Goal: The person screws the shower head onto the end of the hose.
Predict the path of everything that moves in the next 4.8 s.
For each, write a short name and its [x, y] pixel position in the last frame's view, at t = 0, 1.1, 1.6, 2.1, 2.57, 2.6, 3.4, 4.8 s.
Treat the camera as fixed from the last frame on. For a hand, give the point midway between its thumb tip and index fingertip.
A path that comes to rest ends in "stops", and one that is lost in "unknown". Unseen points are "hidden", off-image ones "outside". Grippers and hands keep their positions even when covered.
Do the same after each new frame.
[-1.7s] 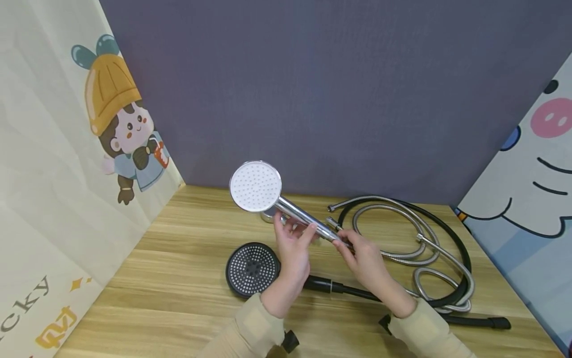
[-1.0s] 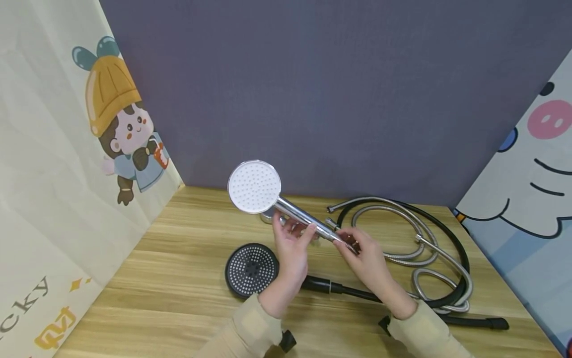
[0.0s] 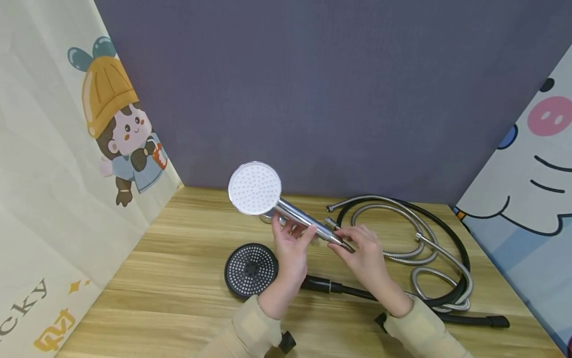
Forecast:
right hand: [336, 243] [335, 243] [329, 239] [326, 237] [323, 235] [323, 236] [319, 235] [326, 227]

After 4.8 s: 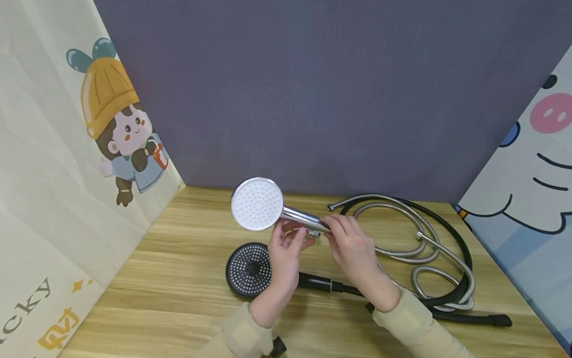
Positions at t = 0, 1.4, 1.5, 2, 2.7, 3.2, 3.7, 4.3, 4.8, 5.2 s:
chrome shower head with white face: [282, 212] [278, 209] [279, 209] [287, 204] [297, 201] [295, 208] [287, 216] [283, 218] [279, 220] [274, 226]
left hand: [303, 223] [296, 219] [296, 220] [277, 224] [252, 217] [246, 210] [246, 205] [245, 208] [244, 212] [243, 216]
right hand: [327, 227] [330, 234] [331, 234] [337, 229] [346, 227] [345, 230] [336, 233] [330, 234] [320, 238] [312, 244]

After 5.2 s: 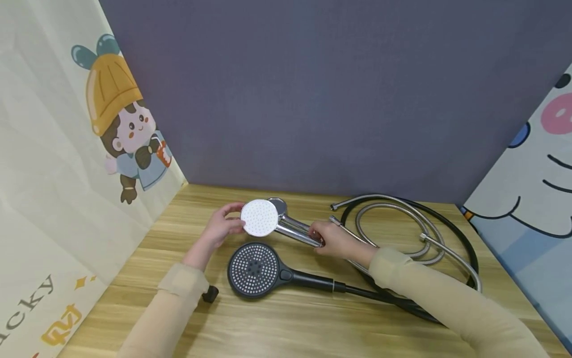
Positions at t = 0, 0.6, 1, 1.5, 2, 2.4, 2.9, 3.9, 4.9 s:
left hand: [245, 215] [247, 221] [247, 224] [246, 226] [244, 222] [244, 214] [247, 211] [262, 214] [293, 225]
right hand: [315, 244] [312, 251] [312, 253] [316, 247] [321, 232] [316, 228] [306, 231] [317, 229] [322, 221]

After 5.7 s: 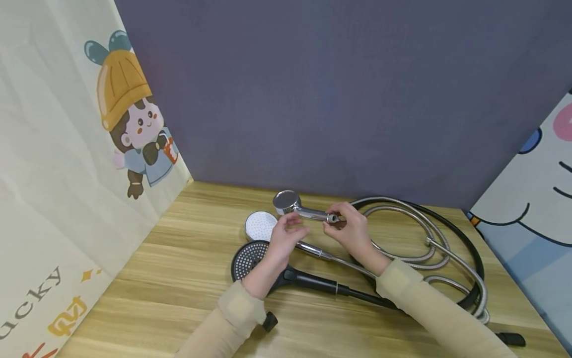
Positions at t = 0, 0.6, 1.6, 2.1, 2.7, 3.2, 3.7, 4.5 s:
small chrome shower head: [301, 211] [299, 203] [292, 200] [293, 198] [290, 198] [291, 199] [285, 200] [279, 202]
left hand: [307, 223] [308, 218] [304, 212] [305, 212] [301, 209] [301, 211] [295, 214] [288, 216]
right hand: [330, 220] [333, 221] [324, 238] [323, 242] [327, 243] [327, 246] [340, 241] [348, 223]

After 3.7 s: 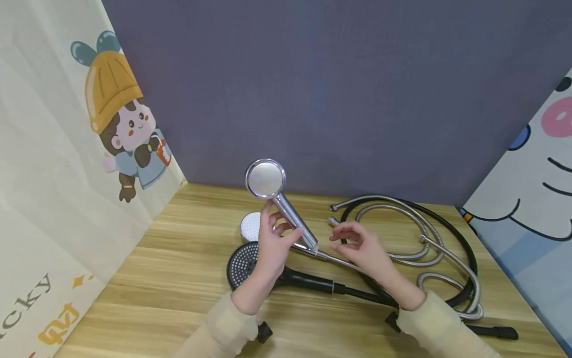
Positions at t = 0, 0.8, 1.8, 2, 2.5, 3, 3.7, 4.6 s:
small chrome shower head: [280, 201] [274, 203] [271, 202] stops
right hand: [335, 241] [343, 222] [342, 226] [343, 228] [349, 227] [352, 224] [360, 218] [364, 228]

